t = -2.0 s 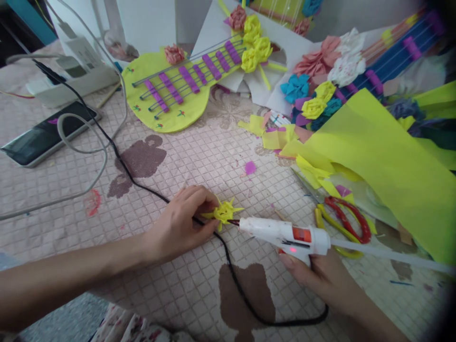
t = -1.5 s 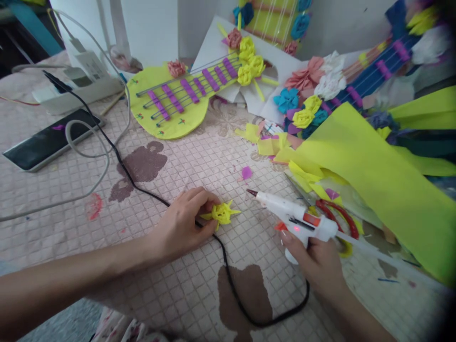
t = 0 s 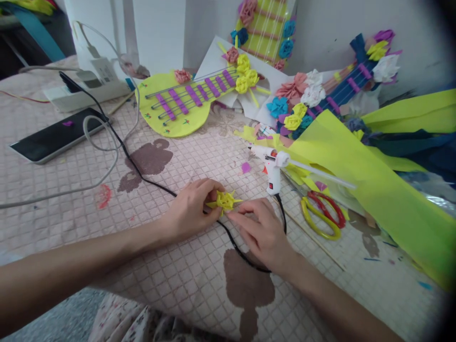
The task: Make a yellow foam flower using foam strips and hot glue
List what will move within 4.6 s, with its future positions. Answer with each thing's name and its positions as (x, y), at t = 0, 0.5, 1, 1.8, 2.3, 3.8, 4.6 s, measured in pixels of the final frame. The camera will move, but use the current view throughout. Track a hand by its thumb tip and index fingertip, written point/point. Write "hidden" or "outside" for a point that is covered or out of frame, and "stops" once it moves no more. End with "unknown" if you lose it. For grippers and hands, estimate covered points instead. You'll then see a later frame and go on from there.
white hot glue gun: (272, 165) (272, 165) (272, 165) (276, 165) (277, 225) (285, 182) (276, 176)
left hand: (215, 207)/(224, 194) (215, 207)/(224, 194) (216, 206)/(225, 191) (215, 207)/(224, 178) stops
right hand: (243, 223)/(226, 215) (240, 214)/(229, 210) (242, 204)/(240, 210) (267, 180)/(271, 182) (270, 240)/(268, 235) (275, 196)/(278, 194) (297, 201)/(298, 192)

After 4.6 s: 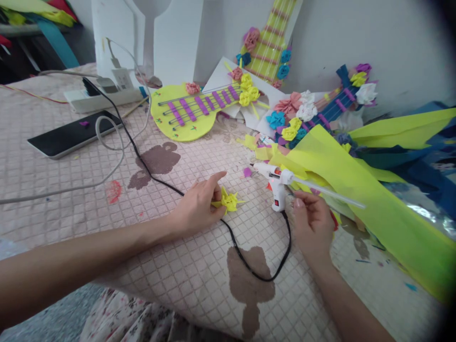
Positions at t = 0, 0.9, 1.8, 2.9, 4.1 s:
left hand: (220, 206)/(229, 177) (220, 206)/(229, 178) (221, 202)/(230, 182) (219, 192)/(235, 190) (201, 162)/(202, 153)
right hand: (295, 202)/(295, 195) (241, 222)/(228, 213) (241, 224)/(230, 213) (234, 192)/(235, 199) (265, 213)/(264, 215)

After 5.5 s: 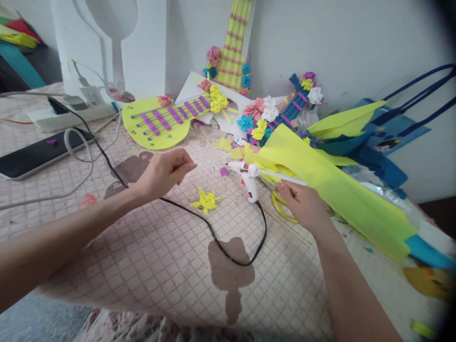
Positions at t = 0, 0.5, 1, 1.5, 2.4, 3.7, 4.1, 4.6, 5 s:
left hand: (196, 168)/(191, 172) (206, 181)/(197, 183) (224, 215)/(227, 215) (227, 214)/(224, 219) (218, 203)/(214, 210) (208, 194)/(207, 201) (205, 184)/(197, 201) (225, 223)/(223, 229) (226, 225)/(223, 231)
right hand: (274, 189)/(286, 201) (257, 196)/(259, 203) (233, 205)/(234, 209) (227, 208)/(229, 212) (225, 214)/(219, 201) (228, 212)/(215, 196) (235, 207)/(223, 205) (228, 210)/(227, 220) (227, 212)/(226, 223)

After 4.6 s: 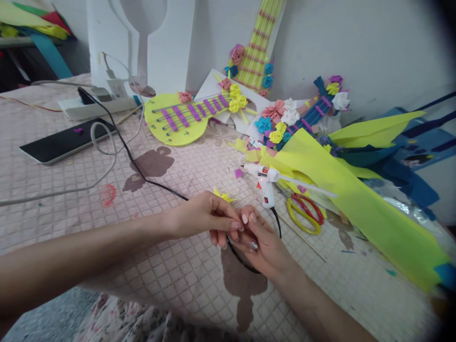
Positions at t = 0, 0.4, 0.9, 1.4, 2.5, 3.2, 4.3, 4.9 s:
left hand: (246, 228)/(242, 234) (247, 230)/(242, 235) (251, 228)/(245, 232) (251, 229)/(246, 235) (251, 224)/(245, 231) (255, 228)/(249, 234) (254, 227)/(246, 234) (220, 176)/(207, 175)
right hand: (247, 214)/(246, 224) (246, 217)/(244, 227) (248, 212)/(245, 224) (248, 214)/(246, 227) (246, 212)/(243, 224) (250, 212)/(247, 226) (249, 212)/(245, 225) (285, 204)/(290, 202)

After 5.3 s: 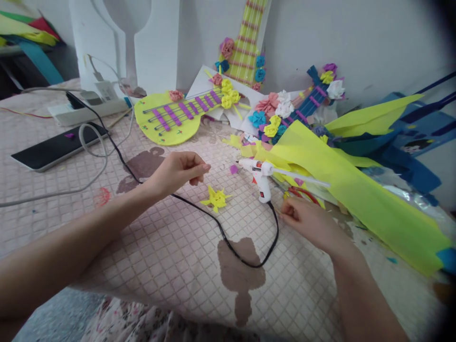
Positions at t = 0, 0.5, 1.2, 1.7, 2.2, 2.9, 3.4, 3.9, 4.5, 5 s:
thin wooden skewer: (278, 206) (287, 218) (278, 225) (235, 209) (234, 212) (238, 213) (237, 211) (237, 209) (238, 210) (244, 210)
left hand: (212, 171)/(204, 175) (207, 197)/(204, 193) (206, 204)/(205, 200) (201, 202)/(209, 192) (209, 209)/(212, 208) (215, 209)/(211, 209) (213, 206)/(215, 202) (220, 207)/(217, 207) (219, 205)/(213, 209) (218, 208)/(213, 211)
right hand: (286, 214)/(289, 217) (294, 218)/(296, 224) (277, 229)/(266, 228) (236, 212)/(227, 212) (231, 214)/(226, 212) (229, 213)/(226, 213) (230, 210)/(226, 208) (229, 210)/(226, 209) (227, 211)/(225, 210) (221, 210)/(223, 212)

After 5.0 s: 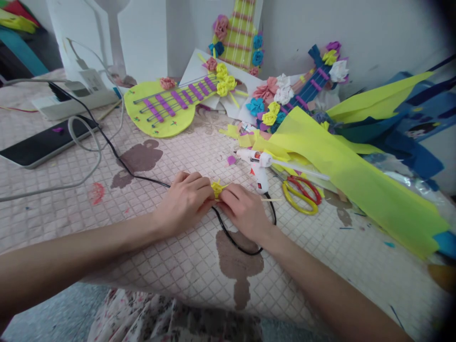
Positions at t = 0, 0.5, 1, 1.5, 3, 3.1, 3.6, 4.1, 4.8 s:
thin wooden skewer: (241, 200) (238, 201) (239, 201) (241, 202) (239, 202) (239, 202) (239, 202) (239, 202) (297, 194)
right hand: (218, 201)/(220, 203) (218, 203)/(219, 203) (219, 203)/(220, 203) (220, 203)/(221, 204) (220, 202)/(220, 204) (220, 202)/(219, 204) (220, 202)/(219, 204) (221, 202)/(221, 202) (296, 199)/(298, 203)

